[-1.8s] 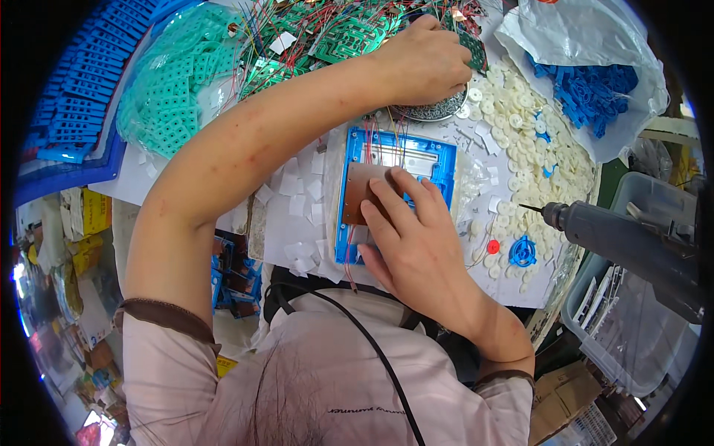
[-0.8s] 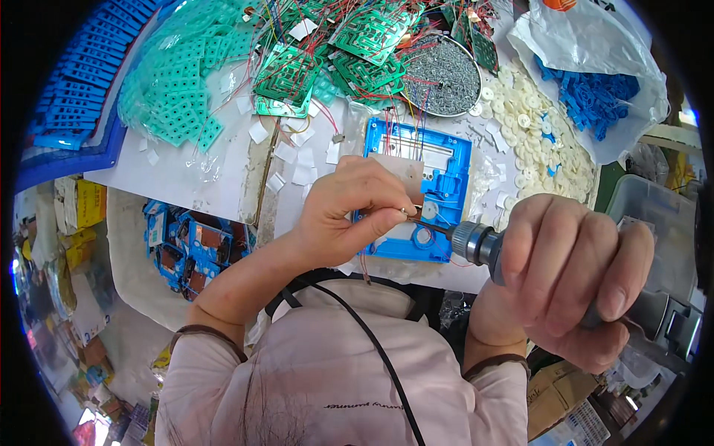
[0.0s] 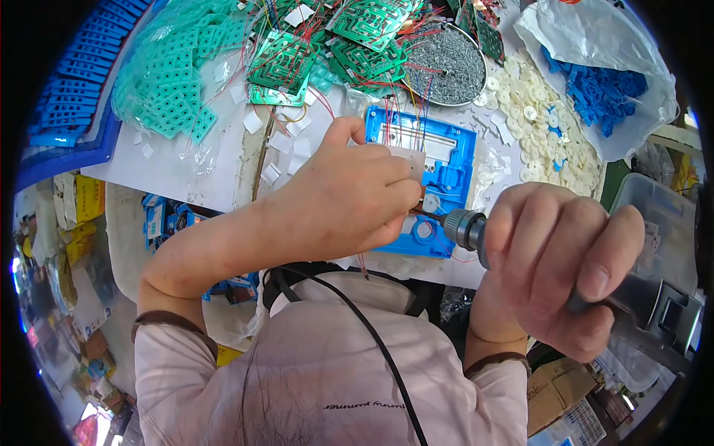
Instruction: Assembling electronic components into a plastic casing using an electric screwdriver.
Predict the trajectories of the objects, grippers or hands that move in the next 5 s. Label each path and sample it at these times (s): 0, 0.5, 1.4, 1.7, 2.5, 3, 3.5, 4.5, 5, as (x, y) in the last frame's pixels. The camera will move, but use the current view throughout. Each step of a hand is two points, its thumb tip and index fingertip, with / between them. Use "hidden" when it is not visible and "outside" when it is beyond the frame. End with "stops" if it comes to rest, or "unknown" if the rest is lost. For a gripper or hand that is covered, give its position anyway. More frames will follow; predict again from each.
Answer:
gray electric screwdriver: (575, 273) (567, 279) (564, 271) (555, 248) (545, 240) (553, 271) (555, 201) (535, 264) (518, 281)
left hand: (395, 209)/(387, 210) (386, 210)/(383, 209) (371, 198)/(356, 197) (379, 202)/(374, 200) (372, 211)/(377, 206) (395, 222)/(393, 209) (381, 217)/(369, 212) (373, 223)/(385, 198) (368, 216)/(378, 201)
right hand: (590, 356)/(597, 280) (555, 362)/(564, 278) (554, 323)/(555, 252) (476, 250)/(494, 210) (453, 237)/(477, 207) (519, 319)/(529, 257) (483, 175)/(487, 159) (443, 284)/(456, 237) (376, 277)/(412, 231)

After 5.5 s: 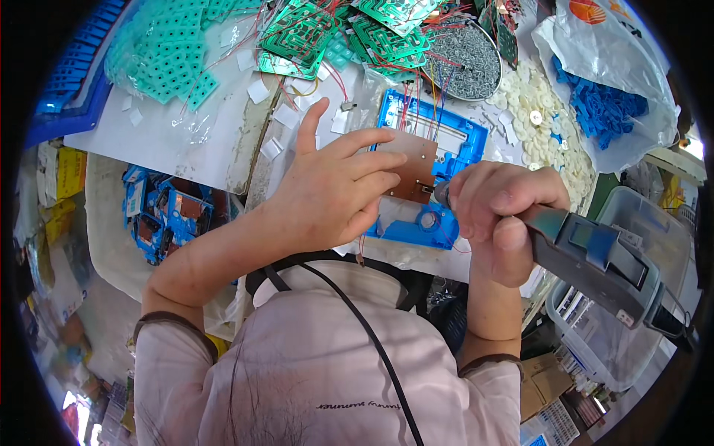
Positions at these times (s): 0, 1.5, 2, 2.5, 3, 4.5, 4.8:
gray electric screwdriver: (556, 243) (663, 271) (606, 234) (557, 185) (544, 179) (547, 259) (629, 232)
blue plastic casing: (426, 171) (415, 173) (415, 173) (418, 171) (406, 170) (424, 170) (425, 169)
left hand: (365, 195)/(385, 187) (637, 242)/(658, 215) (511, 80)/outside (379, 215)/(380, 199) (376, 190)/(375, 179) (374, 234)/(376, 213) (376, 219)/(376, 210)
right hand: (490, 231)/(505, 201) (601, 227)/(596, 195) (597, 211)/(583, 171) (463, 151)/(473, 118) (436, 151)/(454, 123) (487, 280)/(509, 209) (657, 336)/(684, 263)

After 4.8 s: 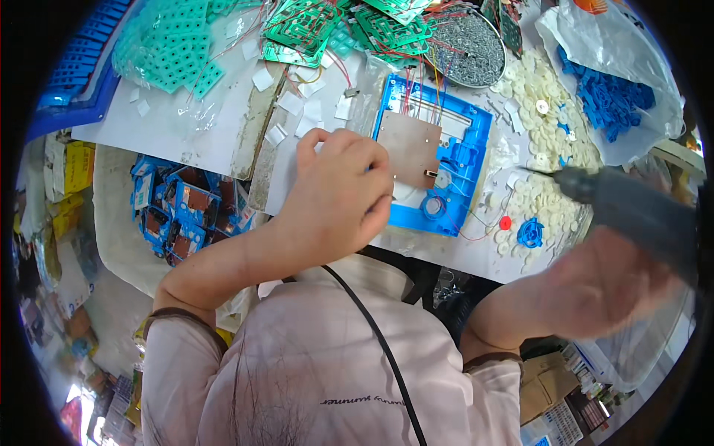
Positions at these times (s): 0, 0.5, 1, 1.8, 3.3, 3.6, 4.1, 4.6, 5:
small copper-colored wired component: hidden (406, 178) (400, 173) (395, 180) (396, 185) (395, 185) (397, 196) (390, 195) (389, 193)
left hand: (380, 205)/(380, 196) (390, 184)/(390, 176) (389, 173)/(386, 166) (378, 190)/(383, 186) (377, 195)/(377, 189) (379, 194)/(377, 191) (384, 187)/(384, 187) (385, 188)/(384, 181) (391, 193)/(388, 187)
right hand: (671, 323)/(695, 249) (416, 180)/(413, 165) (411, 185)/(413, 174) (396, 185)/(402, 186) (398, 191)/(402, 190) (400, 191)/(409, 180) (402, 206)/(406, 198) (408, 207)/(405, 193) (412, 214)/(406, 194)

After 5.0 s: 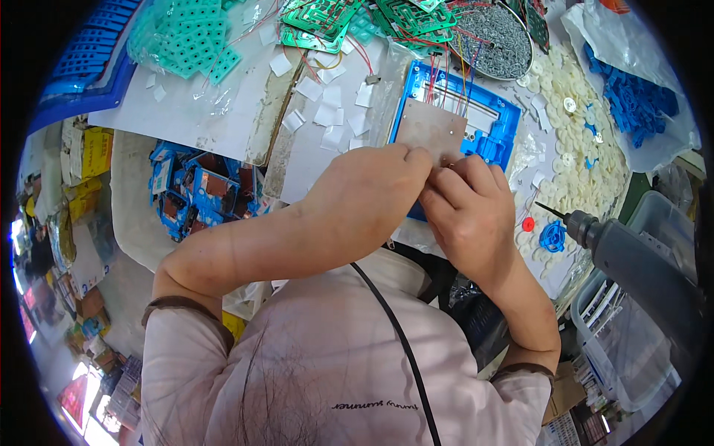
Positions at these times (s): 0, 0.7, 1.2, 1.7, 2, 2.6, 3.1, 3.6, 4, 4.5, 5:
blue plastic casing: (453, 143) (453, 143) (451, 143) (450, 146) (449, 148) (449, 148) (449, 148) (449, 148) (445, 149) (447, 151) (441, 159)
brown circuit board with wires: (431, 134) (431, 134) (433, 139) (429, 136) (426, 139) (426, 139) (426, 139) (426, 139) (427, 138) (421, 140) (427, 150)
red wire lead with small tip: (381, 237) (381, 237) (420, 229) (462, 220) (460, 231) (448, 217) (465, 227) (466, 223) (458, 222) stops
left hand: (412, 185)/(408, 178) (373, 210)/(359, 188) (414, 163)/(403, 181) (442, 221)/(439, 218) (432, 232)/(438, 224) (414, 228)/(421, 219) (420, 243)/(451, 234) (425, 244)/(453, 228) (415, 186)/(430, 166) (433, 68)/(430, 56) (461, 105)/(473, 95)
right hand: (433, 208)/(428, 188) (419, 233)/(415, 177) (417, 227)/(401, 179) (463, 231)/(475, 206) (459, 243)/(460, 226) (463, 239)/(467, 230) (465, 236)/(468, 224) (473, 231)/(472, 224) (466, 110)/(478, 107) (444, 159)/(443, 136) (487, 129)/(494, 117)

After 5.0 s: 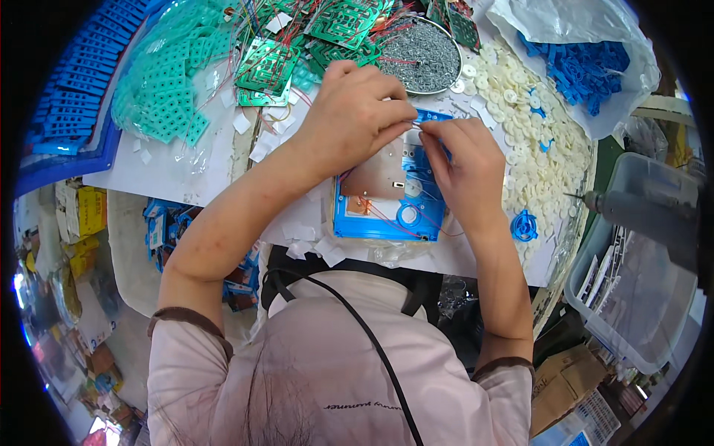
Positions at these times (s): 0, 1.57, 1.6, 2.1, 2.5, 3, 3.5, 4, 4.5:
left hand: (398, 127)/(406, 116) (400, 158)/(399, 149) (401, 158)/(399, 149) (404, 147)/(408, 132) (399, 143)/(402, 129) (404, 143)/(414, 129) (406, 141)/(414, 135) (409, 140)/(411, 132) (307, 126)/(310, 118)
right hand: (425, 142)/(428, 130) (411, 184)/(419, 183) (411, 184)/(419, 183) (428, 174)/(428, 165) (422, 159)/(426, 152) (423, 174)/(418, 156) (423, 179)/(411, 158) (420, 181)/(409, 153) (422, 183)/(415, 166)

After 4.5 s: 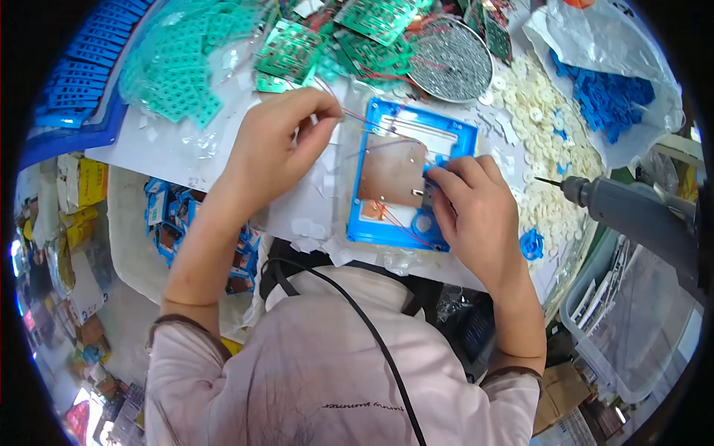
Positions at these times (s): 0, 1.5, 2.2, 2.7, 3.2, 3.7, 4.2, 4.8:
black plastic part: hidden hidden hidden hidden outside outside (493, 267) (419, 169)
small black wired switch: (338, 113) (409, 122) (403, 148) (404, 157) (392, 166) (389, 147) (390, 122) (378, 116)
left hand: (329, 120)/(333, 112) (401, 131)/(399, 122) (390, 155)/(394, 147) (387, 162)/(395, 151) (380, 176)/(389, 160) (377, 157)/(379, 143) (379, 132)/(384, 124) (373, 126)/(378, 124)
right hand: (440, 193)/(436, 175) (476, 226)/(528, 170) (435, 226)/(448, 149) (477, 260)/(476, 200) outside (565, 8)/(560, 2) (501, 270)/(516, 249) (437, 204)/(448, 161)

